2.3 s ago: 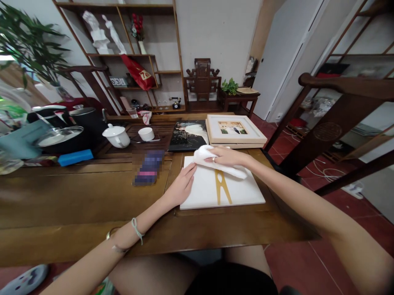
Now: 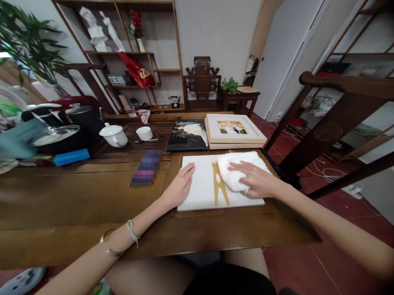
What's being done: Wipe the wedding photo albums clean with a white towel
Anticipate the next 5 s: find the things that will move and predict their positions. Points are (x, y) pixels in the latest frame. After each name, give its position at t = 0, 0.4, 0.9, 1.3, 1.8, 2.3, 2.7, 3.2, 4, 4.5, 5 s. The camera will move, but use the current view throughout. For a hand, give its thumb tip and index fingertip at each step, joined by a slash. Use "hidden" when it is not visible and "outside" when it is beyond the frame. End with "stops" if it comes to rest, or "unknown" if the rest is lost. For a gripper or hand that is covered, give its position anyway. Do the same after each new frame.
white towel: (241, 171) (246, 188) (236, 165) (237, 199) (232, 195) (221, 175) (219, 206) (217, 170) (213, 167) (216, 160) (246, 174)
right hand: (245, 190)/(239, 188) (255, 209)/(250, 210) (229, 176)/(225, 174) (232, 229)/(225, 220) (224, 225)/(217, 213) (213, 193)/(208, 184) (199, 237)/(196, 223) (212, 187)/(207, 182) (200, 163)/(203, 166) (205, 157)/(207, 158) (239, 177)/(240, 178)

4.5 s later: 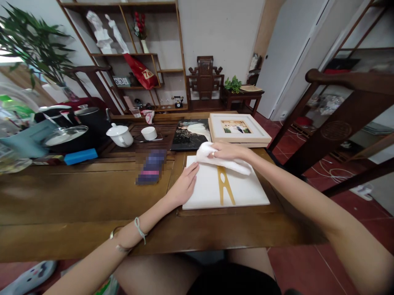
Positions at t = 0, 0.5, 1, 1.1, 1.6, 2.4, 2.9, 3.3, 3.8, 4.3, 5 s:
white towel: (220, 160) (251, 174) (246, 168) (242, 161) (251, 183) (257, 197) (242, 162) (250, 188) (238, 166) (244, 199) (240, 204)
right hand: (209, 156)/(211, 158) (244, 176)/(245, 178) (251, 182)/(248, 183) (244, 177)/(241, 175) (256, 206)/(253, 207) (265, 224)/(262, 223) (239, 173)/(238, 172) (256, 212)/(254, 210) (230, 174)/(227, 174) (240, 230)/(232, 219) (233, 237)/(229, 225)

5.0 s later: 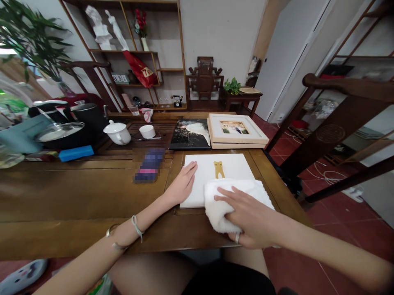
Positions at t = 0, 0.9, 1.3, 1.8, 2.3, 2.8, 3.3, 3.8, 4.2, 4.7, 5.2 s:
white towel: (237, 203) (223, 198) (222, 177) (222, 179) (205, 158) (232, 161) (241, 163) (250, 188) (241, 162) (252, 194) (240, 158)
right hand: (229, 236)/(225, 224) (211, 228)/(208, 216) (210, 195)/(208, 185) (214, 194)/(212, 187) (193, 153)/(198, 156) (222, 154)/(225, 155) (231, 160)/(235, 163) (256, 211)/(257, 211) (237, 173)/(237, 173) (258, 220)/(255, 219) (238, 167)/(241, 168)

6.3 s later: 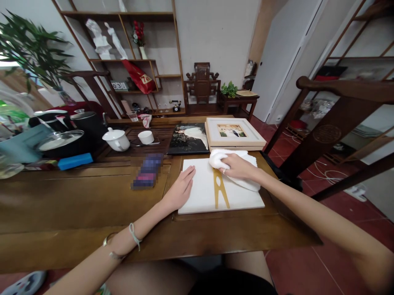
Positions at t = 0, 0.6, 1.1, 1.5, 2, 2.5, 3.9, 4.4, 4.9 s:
white towel: (232, 166) (231, 192) (222, 199) (219, 177) (222, 203) (210, 162) (210, 161) (251, 168) (246, 182)
right hand: (222, 168)/(223, 171) (222, 206)/(219, 204) (208, 228)/(206, 217) (203, 191)/(202, 184) (209, 232)/(210, 220) (198, 156)/(204, 157) (199, 155)/(204, 155) (241, 163)/(248, 166) (248, 204)/(249, 204)

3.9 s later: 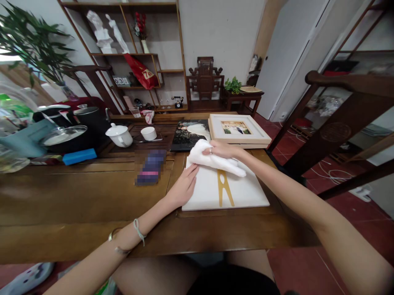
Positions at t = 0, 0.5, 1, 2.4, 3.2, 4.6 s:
white towel: (214, 158) (256, 166) (250, 180) (250, 178) (253, 191) (245, 197)
right hand: (203, 152)/(208, 152) (246, 160)/(253, 163) (253, 202)/(254, 203) (245, 195)/(248, 191) (250, 216)/(253, 213) (237, 226)/(233, 217)

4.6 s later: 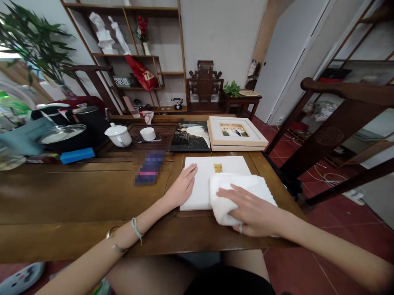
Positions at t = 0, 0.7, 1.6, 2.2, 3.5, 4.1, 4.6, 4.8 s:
white towel: (241, 197) (224, 183) (223, 198) (222, 178) (237, 160) (209, 156) (245, 161) (250, 166)
right hand: (234, 226)/(230, 217) (210, 205)/(207, 200) (214, 227)/(211, 220) (215, 194)/(214, 190) (231, 154)/(229, 153) (199, 152)/(201, 151) (236, 155)/(236, 157) (241, 162)/(245, 163)

